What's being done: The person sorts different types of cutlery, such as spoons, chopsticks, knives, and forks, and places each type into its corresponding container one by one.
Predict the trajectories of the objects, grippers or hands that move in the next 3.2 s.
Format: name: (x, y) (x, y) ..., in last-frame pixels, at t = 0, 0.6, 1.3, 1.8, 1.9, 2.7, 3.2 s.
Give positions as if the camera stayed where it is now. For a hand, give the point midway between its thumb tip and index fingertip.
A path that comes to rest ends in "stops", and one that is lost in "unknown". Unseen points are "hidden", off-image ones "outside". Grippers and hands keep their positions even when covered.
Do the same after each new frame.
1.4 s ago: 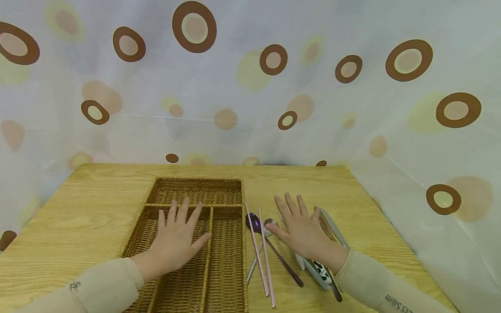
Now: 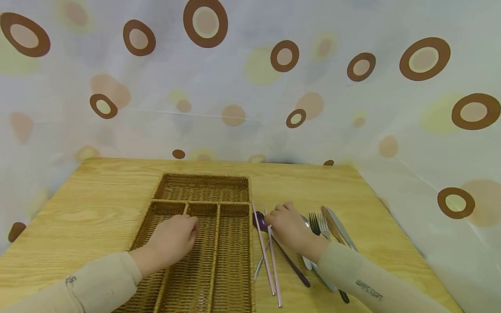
pink chopstick: (263, 248) (266, 242) (248, 223) (248, 201) (244, 196) (211, 194) (208, 202)
left hand: (204, 230) (211, 229) (253, 215) (242, 204) (236, 199) (203, 193) (202, 197)
right hand: (274, 224) (271, 227) (276, 206) (269, 201) (274, 200) (297, 212) (294, 221)

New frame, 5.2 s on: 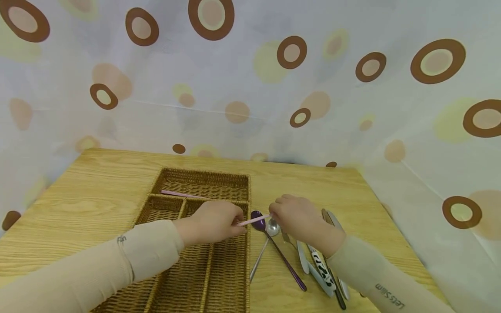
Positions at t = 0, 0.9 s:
pink chopstick: (252, 221) (228, 191)
left hand: (248, 227) (217, 191)
right hand: (277, 214) (283, 203)

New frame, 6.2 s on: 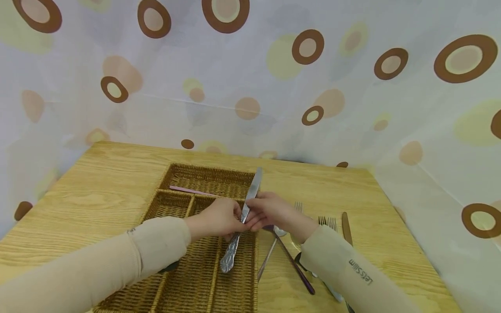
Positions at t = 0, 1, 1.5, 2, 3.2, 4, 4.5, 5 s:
ornate silver knife: (243, 221) (152, 244) (160, 234) (167, 227) stops
copper knife: (348, 235) (348, 235) (348, 235) (351, 256) (351, 245) (304, 228) (273, 225) (243, 222)
left hand: (249, 225) (163, 247) unknown
right hand: (252, 203) (295, 200) (321, 212) (350, 243) (351, 237) (305, 219) (275, 216) (249, 212)

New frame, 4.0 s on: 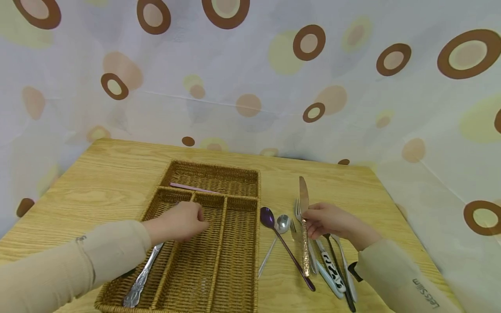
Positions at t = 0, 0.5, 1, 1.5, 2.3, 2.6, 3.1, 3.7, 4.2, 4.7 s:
copper knife: (305, 226) (274, 223) (244, 219) (216, 221) (159, 236) (159, 244) (155, 266) (161, 258) stops
left hand: (213, 224) (213, 227) (235, 231) (222, 232) (163, 248) (162, 255) (165, 258) (186, 222) (199, 219) (202, 222)
right hand: (306, 216) (276, 213) (250, 210) (240, 204) (276, 199) (291, 196) (304, 201) (323, 234) (325, 248) (325, 246)

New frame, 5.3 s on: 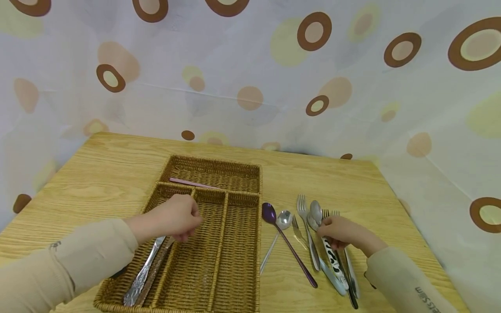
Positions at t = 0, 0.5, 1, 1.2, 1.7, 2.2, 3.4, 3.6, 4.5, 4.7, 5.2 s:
spoon with cow-print handle: (326, 243) (312, 234) (287, 229) (274, 226) (243, 228) (219, 233) (202, 250) (201, 253) (203, 262) stops
left hand: (207, 224) (215, 227) (220, 230) (221, 230) (236, 230) (227, 235) (211, 249) (213, 250) (219, 239) (217, 242) (217, 244)
right hand: (324, 232) (311, 222) (290, 218) (278, 217) (250, 217) (237, 215) (287, 203) (290, 203) (305, 226) (298, 232) (291, 238)

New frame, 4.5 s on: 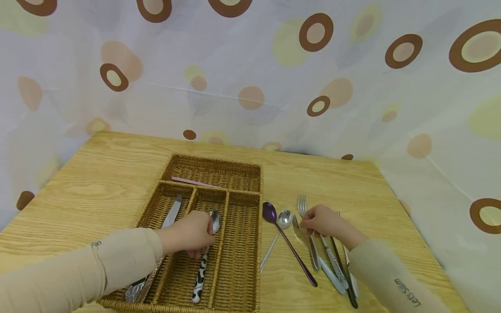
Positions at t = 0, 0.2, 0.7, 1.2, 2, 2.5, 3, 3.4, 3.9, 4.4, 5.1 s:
purple spoon: (289, 243) (289, 243) (289, 244) (286, 246) (278, 236) (262, 230) (244, 228) (234, 228) (203, 241) (198, 245) (199, 234)
left hand: (220, 238) (218, 241) (217, 242) (215, 239) (223, 239) (227, 237) (238, 238) (242, 236) (214, 244) (207, 251) unknown
right hand: (306, 225) (298, 231) (291, 237) (288, 239) (283, 227) (266, 221) (252, 218) (244, 220) (266, 214) (284, 232) (282, 236)

